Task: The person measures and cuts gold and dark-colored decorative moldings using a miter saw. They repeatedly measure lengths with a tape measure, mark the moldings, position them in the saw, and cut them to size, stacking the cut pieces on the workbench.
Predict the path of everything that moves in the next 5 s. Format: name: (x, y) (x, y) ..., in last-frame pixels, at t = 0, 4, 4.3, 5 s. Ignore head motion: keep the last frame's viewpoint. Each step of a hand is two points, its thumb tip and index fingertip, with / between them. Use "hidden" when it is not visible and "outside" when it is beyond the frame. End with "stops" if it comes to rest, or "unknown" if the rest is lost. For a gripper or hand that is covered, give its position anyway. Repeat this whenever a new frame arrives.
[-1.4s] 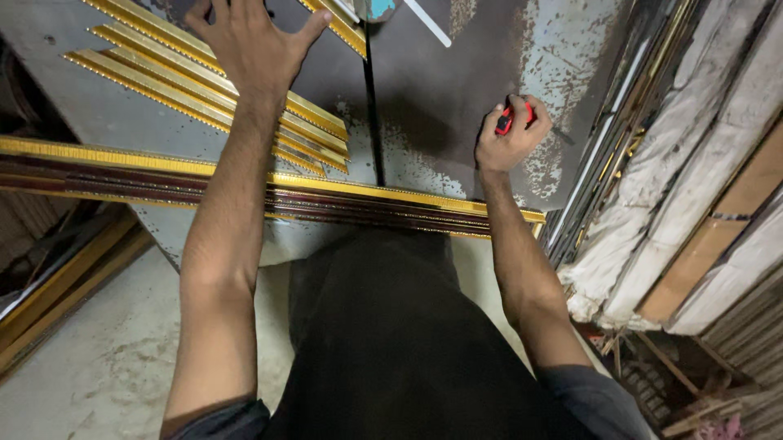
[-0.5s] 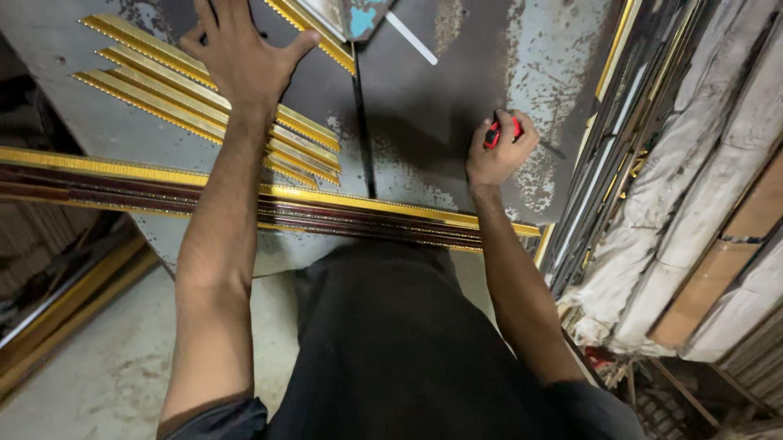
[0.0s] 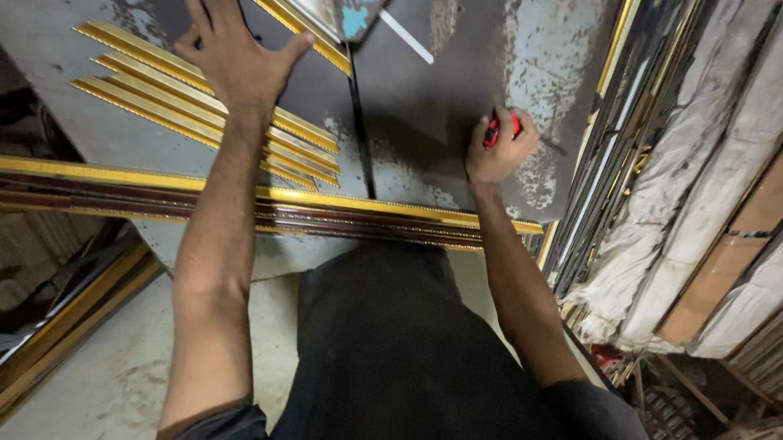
short gold mitered piece: (306, 37) (267, 4) (268, 3) (277, 14)
gold mitered molding piece: (202, 79) (202, 79) (202, 79) (191, 115)
right hand: (486, 115)/(502, 103) (214, 38)/outside (211, 61)/outside (235, 57)/outside

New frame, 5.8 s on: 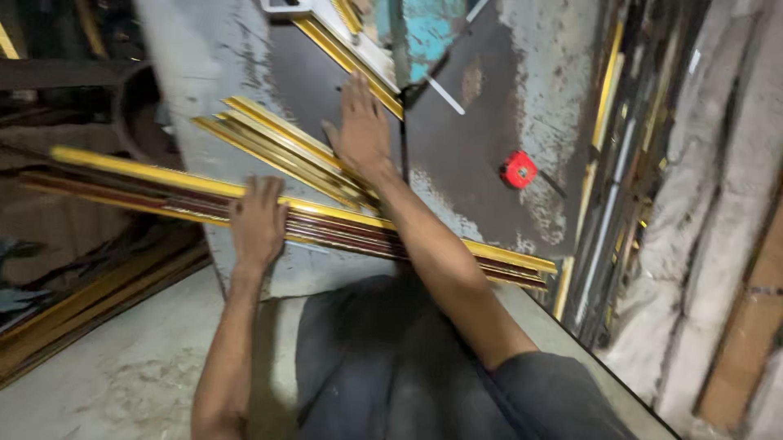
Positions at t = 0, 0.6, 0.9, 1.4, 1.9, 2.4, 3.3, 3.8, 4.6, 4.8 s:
long gold molding strip: (300, 205) (302, 207) (310, 173) (662, 4) (498, 59) (464, 66) (539, 173) (466, 250) (552, 283) (627, 211)
short gold mitered piece: (349, 64) (343, 119) (343, 119) (351, 125) (332, 141) (326, 254) stops
gold mitered molding piece: (300, 139) (300, 139) (300, 139) (300, 139) (297, 140) (307, 225) stops
left hand: (284, 201)/(277, 179) (284, 202)/(285, 194) (189, 130)/(167, 110) (351, 141)/(350, 108) (336, 163)/(334, 142) (381, 161)/(377, 150) (441, 268)/(418, 249) (387, 166)/(338, 138) (372, 204)/(346, 167) (368, 206)/(359, 180)
right hand: (319, 120)/(346, 74) (389, 232)/(393, 222) (480, 236)/(478, 225) (571, 103)/(575, 86) (479, 59)/(500, 52) (464, 63)/(487, 18) (470, 218)/(465, 211) (493, 281)/(496, 265) (525, 252)/(520, 245) (534, 209)/(524, 195)

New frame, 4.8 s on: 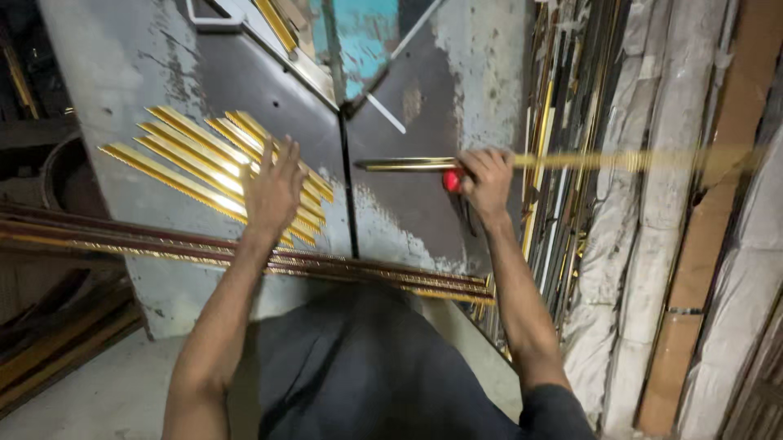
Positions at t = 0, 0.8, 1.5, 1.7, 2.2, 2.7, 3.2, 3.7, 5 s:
long gold molding strip: (551, 160) (395, 82) (397, 250) (380, 208) (410, 210) (482, 171) (389, 134) (441, 122) (403, 217)
short gold mitered piece: (281, 154) (262, 176) stops
short gold mitered piece: hidden hidden hidden hidden (285, 105) (277, 169) (290, 236) stops
left hand: (306, 170)/(296, 143) (312, 168)/(309, 162) (316, 216)/(296, 209) (328, 150)/(278, 124) (318, 127)/(264, 84) (310, 187)/(302, 165) (322, 209)/(320, 200) (330, 213)/(332, 204) (295, 166)/(285, 152)
right hand: (470, 170)/(459, 155) (396, 79)/(421, 29) (423, 271)/(411, 256) (436, 267)/(435, 251) (414, 222)/(421, 211) (458, 173)/(455, 168) (398, 106)/(428, 61) (468, 106)/(462, 98) (432, 237)/(437, 233)

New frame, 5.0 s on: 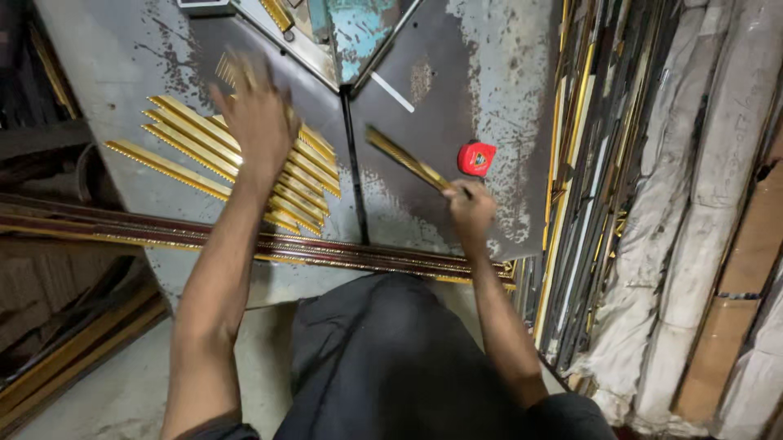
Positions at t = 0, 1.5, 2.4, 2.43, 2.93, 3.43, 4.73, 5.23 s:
gold mitered molding piece: (199, 183) (199, 183) (217, 248) stops
short gold mitered piece: (272, 104) (292, 183) stops
gold molding offcut: hidden hidden hidden hidden hidden hidden (419, 147) (424, 189)
small gold molding offcut: hidden hidden hidden hidden hidden hidden (302, 157) (275, 188)
left hand: (297, 109)/(285, 93) (172, 187)/(158, 182) (238, 222)/(225, 198) (236, 224)/(224, 201) unknown
right hand: (448, 187)/(453, 182) (348, 238)/(347, 228) (397, 264)/(396, 256) (399, 264)/(398, 256) (402, 263)/(400, 255) (423, 274)/(426, 259) (456, 172)/(461, 168) (424, 232)/(428, 225)

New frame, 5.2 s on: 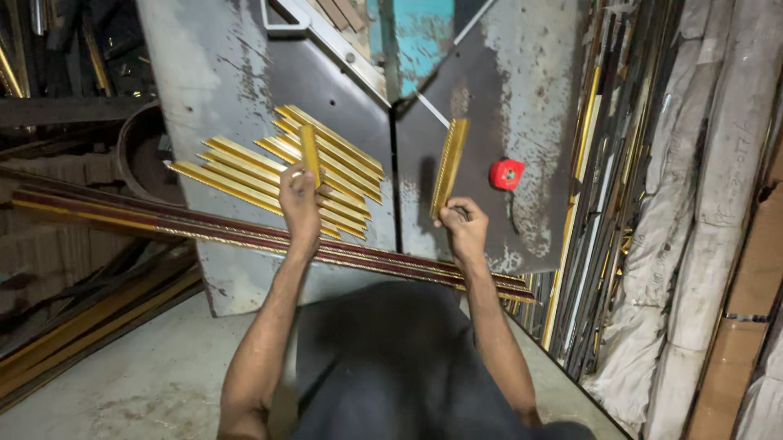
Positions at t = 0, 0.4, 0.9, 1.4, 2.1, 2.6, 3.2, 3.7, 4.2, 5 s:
gold mitered molding piece: (253, 199) (253, 199) (253, 199) (253, 199) (253, 199) (253, 199) (253, 199) (253, 199) (250, 184) hidden
gold molding offcut: (449, 169) (491, 157) (436, 171) (468, 117) (421, 106) (425, 121) (452, 144) (359, 143) hidden hidden
small gold molding offcut: (310, 155) (301, 102) (341, 51) (380, 2) stops
left hand: (309, 173)/(307, 164) (304, 122)/(305, 110) (322, 156)/(321, 143) (326, 166)/(323, 154) (329, 183)/(322, 167) (328, 184)/(320, 168) (289, 210)/(277, 200) (293, 222)/(264, 212) (311, 212)/(265, 202) (296, 196)/(281, 175)
right hand: (446, 211)/(451, 205) (464, 194)/(465, 189) (466, 197)/(467, 194) (470, 159)/(469, 157) (434, 135)/(428, 100) (436, 122)/(433, 103) (472, 164)/(474, 163) (349, 142)/(351, 125) (319, 188)/(346, 147) (312, 190)/(322, 148)

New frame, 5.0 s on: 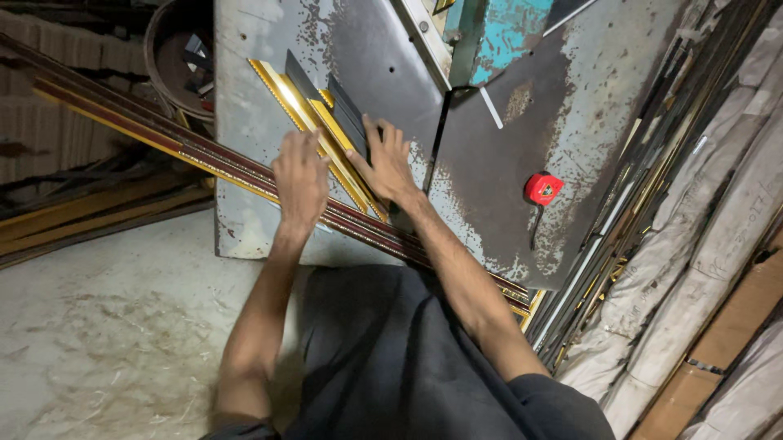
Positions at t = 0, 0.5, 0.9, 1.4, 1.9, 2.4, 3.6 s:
long dark red molding strip: (257, 171) (317, 201) (345, 207) (465, 131) (686, 48) (662, 64) (504, 89)
left hand: (331, 157)/(321, 131) (353, 158)/(354, 136) (302, 185)/(297, 157) (249, 0)/outside (356, 173)/(365, 147) (353, 176)/(361, 152) (409, 144)/(411, 132)
right hand: (346, 154)/(367, 114) (400, 241)/(406, 220) (421, 255)/(427, 246) (522, 256)/(518, 241) (554, 130)/(575, 114) (556, 114)/(573, 103) (506, 70)/(538, 44)

